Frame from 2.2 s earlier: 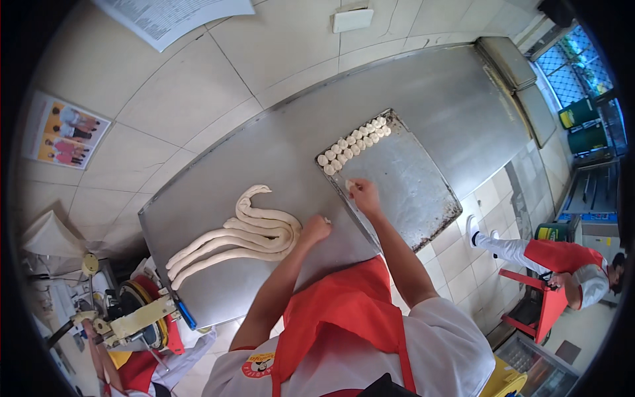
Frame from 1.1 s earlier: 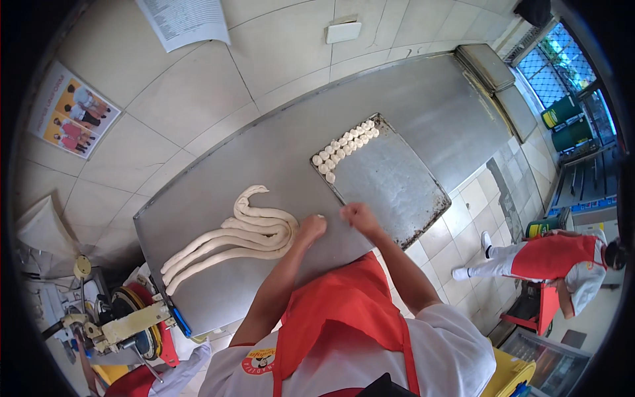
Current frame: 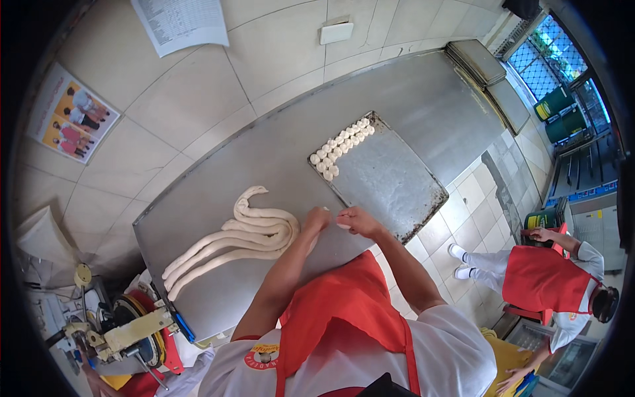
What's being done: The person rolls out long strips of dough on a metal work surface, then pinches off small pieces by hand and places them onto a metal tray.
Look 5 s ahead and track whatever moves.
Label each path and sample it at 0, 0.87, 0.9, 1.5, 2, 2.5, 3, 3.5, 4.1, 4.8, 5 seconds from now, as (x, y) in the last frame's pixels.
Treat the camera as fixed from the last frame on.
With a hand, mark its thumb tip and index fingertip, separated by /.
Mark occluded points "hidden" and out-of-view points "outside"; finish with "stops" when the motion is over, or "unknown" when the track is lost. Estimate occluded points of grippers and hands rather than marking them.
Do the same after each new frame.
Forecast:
short dough strip: (325, 210) (338, 217) (337, 217) (324, 216) (333, 219) (322, 210) (329, 220) (329, 218) (328, 216) (326, 224) (333, 223)
small dough piece: (343, 223) (342, 165) (342, 165) (342, 165) (342, 165) (342, 165) (342, 165) hidden hidden hidden hidden
small dough piece: hidden hidden hidden (361, 162) (344, 159) (344, 159) hidden hidden hidden hidden hidden
small dough piece: hidden hidden hidden hidden hidden (344, 226) (354, 154) (354, 154) hidden hidden hidden
small dough piece: hidden hidden hidden hidden hidden hidden hidden hidden hidden (336, 237) (371, 182)
left hand: (327, 220)/(324, 219) (342, 230)/(338, 225) (344, 231)/(340, 228) (329, 221)/(323, 222) (338, 222)/(334, 211) (326, 215)/(323, 216) (332, 227)/(323, 207) (337, 228)/(335, 225) (333, 226)/(327, 217) (331, 229)/(326, 231) (334, 227)/(328, 228)
right hand: (338, 219)/(340, 223) (335, 216)/(336, 214) (337, 216)/(338, 214) (356, 168)/(355, 169) (331, 215)/(331, 214) (340, 227)/(342, 231) (345, 163)/(351, 159) (343, 214)/(348, 218) (357, 151)/(363, 152) (331, 232)/(331, 238) (372, 182)/(367, 185)

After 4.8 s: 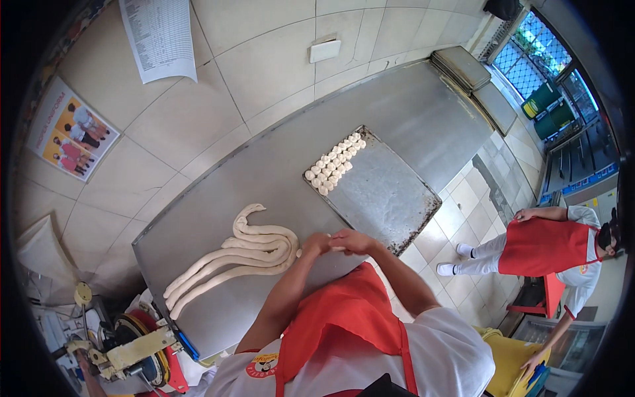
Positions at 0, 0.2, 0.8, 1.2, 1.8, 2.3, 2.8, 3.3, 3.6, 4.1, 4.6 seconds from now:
short dough strip: (326, 237) (333, 236) (322, 236) (325, 234) (331, 231) (335, 232) (328, 226) (329, 229) (341, 232) (328, 229) (330, 229)
small dough piece: (337, 248) (369, 193) (362, 161) (362, 161) hidden hidden hidden hidden hidden hidden hidden
small dough piece: hidden hidden hidden hidden hidden hidden (370, 200) (373, 154) (373, 154) (373, 154) hidden
small dough piece: hidden hidden hidden hidden hidden hidden hidden hidden hidden (371, 212) (375, 150)
left hand: (331, 242)/(327, 245) (334, 240)/(328, 241) (329, 241)/(322, 229) (346, 238)/(342, 239) (336, 240)/(330, 232) (340, 239)/(334, 238) (332, 230)/(326, 230) (332, 235)/(325, 216) (346, 239)/(343, 239) (333, 237)/(329, 238) (333, 233)/(326, 214)
right hand: (331, 245)/(332, 251) (369, 194)/(365, 198) (323, 237)/(321, 233) (346, 226)/(349, 231) (365, 156)/(371, 155) (336, 225)/(335, 224) (372, 201)/(365, 200) (358, 183)/(363, 180) (344, 225)/(342, 226) (371, 212)/(367, 214) (359, 174)/(363, 170)

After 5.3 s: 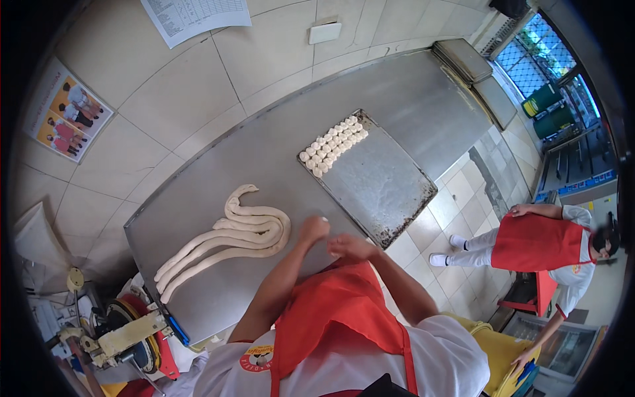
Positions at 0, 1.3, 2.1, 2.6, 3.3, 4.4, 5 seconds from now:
long dough strip: (241, 253) (247, 250) (253, 252) (252, 254) (256, 254) (251, 253) (253, 249)
small dough piece: (334, 251) (326, 180) stops
small dough piece: hidden hidden hidden hidden (355, 215) (332, 176) (332, 176)
left hand: (327, 226)/(321, 228) (317, 218)/(316, 208) (323, 252)/(313, 236) (334, 236)/(333, 228) (321, 222)/(316, 224) (327, 241)/(323, 239) (350, 214)/(343, 218)
right hand: (333, 239)/(332, 239) (349, 223)/(347, 222) (339, 229)/(337, 222) (325, 230)/(325, 225) (352, 214)/(354, 215) (318, 227)/(317, 227) (351, 179)/(350, 177)

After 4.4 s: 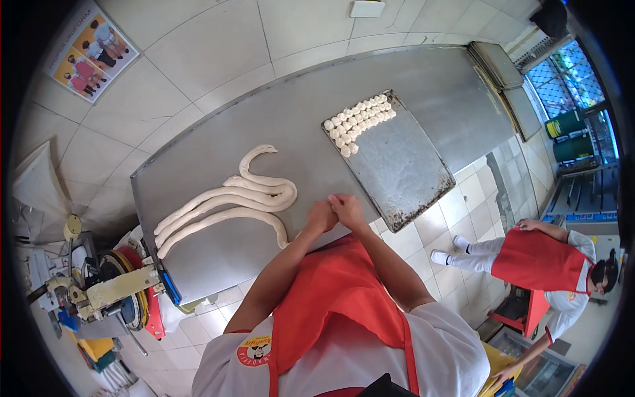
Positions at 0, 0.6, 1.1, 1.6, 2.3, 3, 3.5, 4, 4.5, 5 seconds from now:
long dough strip: (258, 215) (262, 211) (254, 215) (250, 217) (249, 215) (247, 215) (244, 213) (243, 218) (241, 216) (244, 211)
small dough piece: hidden (373, 156) (358, 142) (358, 142) (358, 142) hidden hidden hidden hidden hidden
small dough piece: hidden hidden hidden (365, 175) (364, 138) (364, 138) hidden hidden hidden hidden
small dough piece: hidden hidden hidden hidden hidden hidden hidden (365, 182) (376, 128) (376, 128)
left hand: (338, 214)/(334, 212) (366, 190)/(358, 193) (351, 190)/(350, 180) (342, 178)/(335, 180) (347, 190)/(346, 183) (334, 189)/(326, 190) (337, 193)/(337, 185) (328, 191)/(324, 194) (329, 199)/(323, 183) (334, 200)/(330, 199)
right hand: (332, 198)/(331, 198) (371, 156)/(370, 154) (346, 174)/(346, 176) (361, 171)/(363, 179) (343, 175)/(343, 177) (369, 140)/(368, 144) (330, 178)/(330, 181) (360, 184)/(358, 188) (355, 147)/(361, 146) (337, 186)/(339, 190)

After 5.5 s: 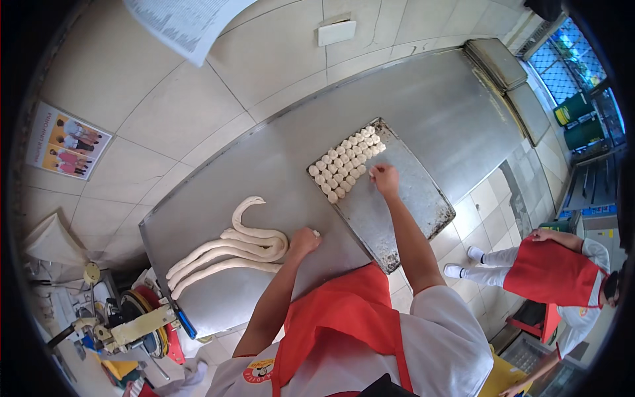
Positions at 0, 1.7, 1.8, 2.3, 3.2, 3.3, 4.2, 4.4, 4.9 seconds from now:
small dough piece: hidden hidden hidden (329, 267) (376, 158) (376, 158) hidden hidden hidden
left hand: (318, 238)/(310, 238) (317, 244)/(310, 232) (315, 243)/(308, 231) (311, 243)/(310, 246) (310, 250)/(309, 245) (306, 247)/(304, 250) (303, 263)/(299, 254) (306, 259)/(299, 246) (305, 261)/(302, 260)
right hand: (371, 168)/(372, 173) (325, 219)/(325, 214) (304, 237)/(303, 231) (325, 262)/(327, 264) (301, 241)/(302, 239) (299, 240)/(301, 238) (370, 161)/(374, 161) (302, 250)/(299, 246) (303, 253)/(309, 254)

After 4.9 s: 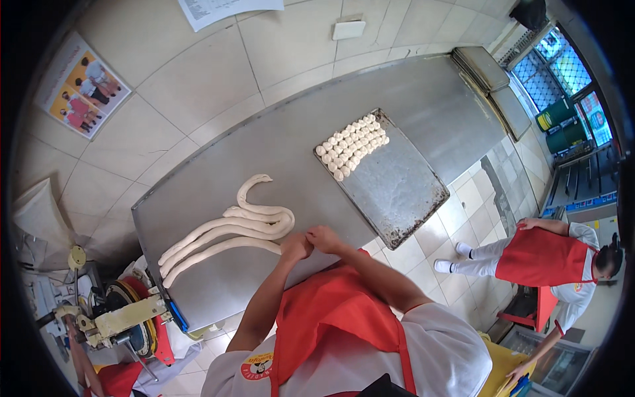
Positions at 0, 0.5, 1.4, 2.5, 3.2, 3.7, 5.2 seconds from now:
long dough strip: (231, 243) (233, 245) (255, 262) (305, 258) (285, 265) (273, 272) (276, 269)
small dough piece: hidden hidden hidden (359, 237) (349, 180) stops
left hand: (306, 244)/(302, 244) (304, 247)/(298, 245) (233, 271)/(230, 265) (328, 209)/(323, 211) (352, 219)/(350, 209) (342, 214)/(338, 216) (335, 221)/(331, 220)
right hand: (306, 233)/(311, 235) (341, 189)/(346, 186) (329, 240)/(329, 232) (356, 236)/(355, 238) (345, 203)/(344, 203) (361, 231)/(362, 233) (365, 174)/(364, 174)

